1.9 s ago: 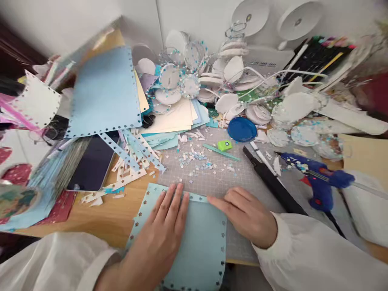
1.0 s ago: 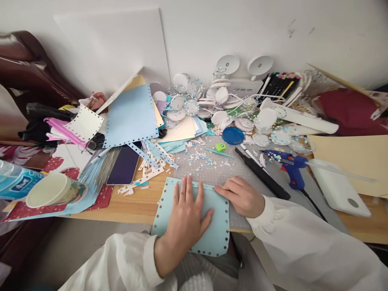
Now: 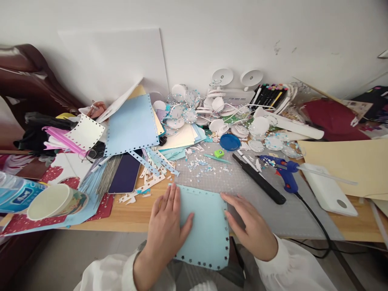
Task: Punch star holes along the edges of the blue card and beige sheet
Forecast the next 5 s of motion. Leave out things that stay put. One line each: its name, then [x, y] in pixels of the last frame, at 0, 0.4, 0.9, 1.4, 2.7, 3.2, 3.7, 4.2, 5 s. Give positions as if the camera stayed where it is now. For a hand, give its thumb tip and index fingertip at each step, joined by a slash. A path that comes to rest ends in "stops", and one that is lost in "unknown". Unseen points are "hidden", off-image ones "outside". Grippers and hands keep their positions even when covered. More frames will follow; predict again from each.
light blue card with star holes: [195, 228] [187, 222] [188, 216] [188, 215] [189, 225] [190, 221] stops
black utility knife: [260, 179] [255, 176] [258, 200] [253, 203] [250, 207] [240, 205] [228, 195] [210, 184] [206, 181]
left hand: [190, 212]/[180, 188] [192, 210]/[203, 196] [208, 216]/[209, 192] [208, 217]/[207, 191] [210, 224]/[213, 200] [209, 225]/[203, 192] stops
right hand: [227, 214]/[221, 198] [255, 186]/[254, 174] [271, 208]/[254, 192] [263, 206]/[239, 197] [263, 210]/[240, 203] [252, 208]/[229, 201] [236, 198]/[216, 191] [217, 188]/[199, 180] [214, 184]/[198, 180]

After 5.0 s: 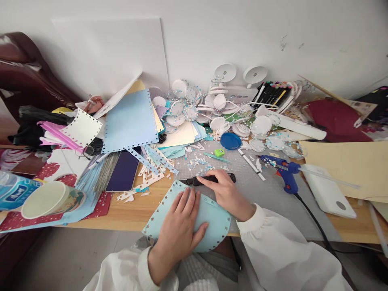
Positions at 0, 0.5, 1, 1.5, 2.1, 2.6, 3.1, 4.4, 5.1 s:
light blue card with star holes: [189, 219] [188, 220] [188, 220] [189, 224] [190, 229] [188, 227] [200, 215] [209, 201] [209, 201]
black utility knife: [206, 180] [206, 179] [209, 180] [250, 165] [254, 168] stops
green star punch: [219, 152] [219, 152] [219, 152] [219, 152] [219, 152] [219, 152] [219, 152] [196, 185] [195, 185]
teal tweezers: [217, 158] [217, 158] [217, 158] [217, 158] [217, 158] [217, 158] [217, 158] [216, 154] [249, 143]
narrow blue punched paper strip: hidden hidden [214, 222] [213, 234] [197, 196] [133, 152] hidden hidden hidden
right hand: [214, 183]/[198, 179] [215, 182]/[197, 178] [220, 183]/[202, 178] [251, 169]/[246, 159] [216, 212]/[217, 197] [221, 212]/[220, 213] [229, 193]/[230, 196] [218, 154]/[218, 155] [249, 142]/[250, 143]

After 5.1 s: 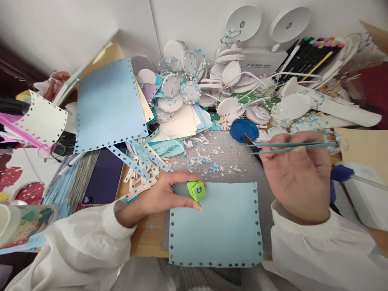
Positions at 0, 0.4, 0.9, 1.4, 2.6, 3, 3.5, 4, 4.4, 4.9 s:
light blue card with star holes: [215, 225] [215, 225] [215, 225] [215, 225] [215, 225] [216, 229] [222, 234] [222, 233] [224, 239] [212, 240]
green star punch: [196, 191] [197, 192] [198, 193] [197, 193] [202, 187] [220, 173] [208, 185] [211, 183] [206, 180] [206, 187]
teal tweezers: [291, 147] [238, 183] [236, 185] [237, 161] [233, 153] stops
left hand: [202, 210]/[204, 188] [201, 210]/[205, 189] [202, 212]/[207, 188] [201, 213]/[205, 189] [201, 199]/[205, 181] [198, 202]/[198, 178] [199, 189]/[184, 203] [199, 195]/[195, 203] [199, 195]/[187, 207] [194, 187]/[189, 198]
right hand: [293, 148]/[292, 148] [233, 187]/[237, 185] [229, 189]/[234, 187] [230, 165]/[233, 162] [206, 195]/[204, 183] [220, 183]/[220, 157] [203, 197]/[204, 180] [199, 192]/[206, 175] [200, 189]/[199, 175] [204, 197]/[198, 180]

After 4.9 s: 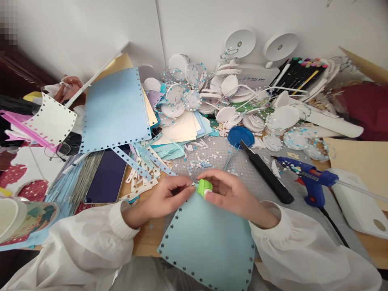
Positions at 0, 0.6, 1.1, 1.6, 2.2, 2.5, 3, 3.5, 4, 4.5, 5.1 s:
light blue card with star holes: [211, 238] [210, 236] [209, 237] [208, 238] [206, 238] [206, 240] [206, 237] [206, 235] [206, 236] [203, 237] [200, 234]
green star punch: [205, 188] [205, 187] [205, 188] [207, 187] [203, 195] [201, 201] [202, 195] [206, 191] [203, 199] [203, 201] [206, 196]
left hand: [195, 188]/[189, 198] [194, 186]/[194, 191] [194, 188]/[197, 188] [193, 188]/[198, 188] [210, 217]/[195, 193] [207, 218]/[193, 200] [202, 202]/[191, 195] [195, 190]/[185, 197] [209, 216]/[195, 197] [209, 222]/[192, 198] [201, 200]/[186, 197]
right hand: [204, 197]/[199, 181] [200, 197]/[197, 179] [200, 199]/[199, 183] [200, 200]/[199, 183] [198, 201]/[199, 193] [199, 203]/[199, 203] [195, 206]/[197, 194] [200, 203]/[200, 189] [199, 203]/[202, 199] [201, 203]/[201, 201] [201, 200]/[202, 195]

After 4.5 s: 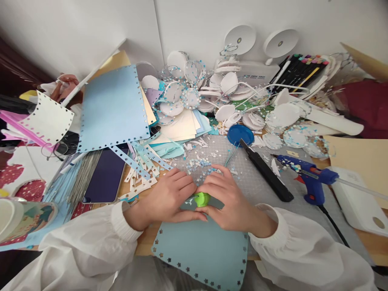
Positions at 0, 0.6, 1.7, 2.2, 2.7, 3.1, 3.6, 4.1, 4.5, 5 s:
light blue card with star holes: [202, 236] [199, 233] [195, 227] [195, 227] [198, 223] [195, 221] [189, 225] [189, 225] [186, 224] [182, 228]
green star punch: [202, 200] [205, 195] [206, 191] [204, 193] [204, 188] [208, 186] [203, 192] [202, 191] [205, 190] [201, 197]
left hand: [208, 221]/[191, 198] [200, 199]/[185, 196] [193, 188]/[187, 193] [207, 211]/[201, 184] [202, 200]/[202, 179] [183, 185]/[197, 183] [208, 203]/[201, 180] [206, 199]/[197, 183] [206, 203]/[194, 181] [207, 207]/[193, 194]
right hand: [200, 202]/[200, 200] [200, 199]/[201, 194] [200, 197]/[201, 190] [201, 196]/[200, 192] [202, 192]/[202, 188] [203, 192]/[203, 184] [203, 192]/[204, 192] [206, 191]/[201, 192] [204, 194]/[201, 188] [203, 197]/[202, 199]

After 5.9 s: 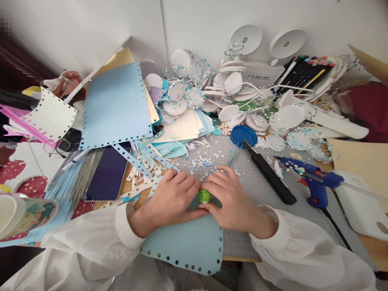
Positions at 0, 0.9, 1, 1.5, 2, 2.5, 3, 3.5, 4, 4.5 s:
light blue card with star holes: [184, 226] [181, 223] [181, 223] [179, 226] [178, 224] [177, 229] [177, 225] [176, 227] [176, 222] [176, 223]
green star punch: [206, 196] [208, 193] [207, 194] [205, 198] [208, 195] [207, 199] [213, 193] [209, 198] [218, 178] [221, 167]
left hand: [210, 209]/[197, 190] [208, 210]/[194, 186] [208, 211]/[194, 188] [210, 209]/[195, 195] [211, 216]/[195, 191] [213, 210]/[198, 196] [212, 214]/[201, 187] [214, 207]/[202, 193] [214, 211]/[205, 178] [200, 188]/[203, 178]
right hand: [204, 199]/[205, 197] [204, 200]/[204, 192] [204, 200]/[203, 193] [202, 200]/[206, 200] [203, 202]/[204, 195] [207, 198]/[210, 202] [208, 201]/[210, 195] [212, 197]/[211, 202] [210, 184]/[212, 178] [227, 160]/[208, 164]

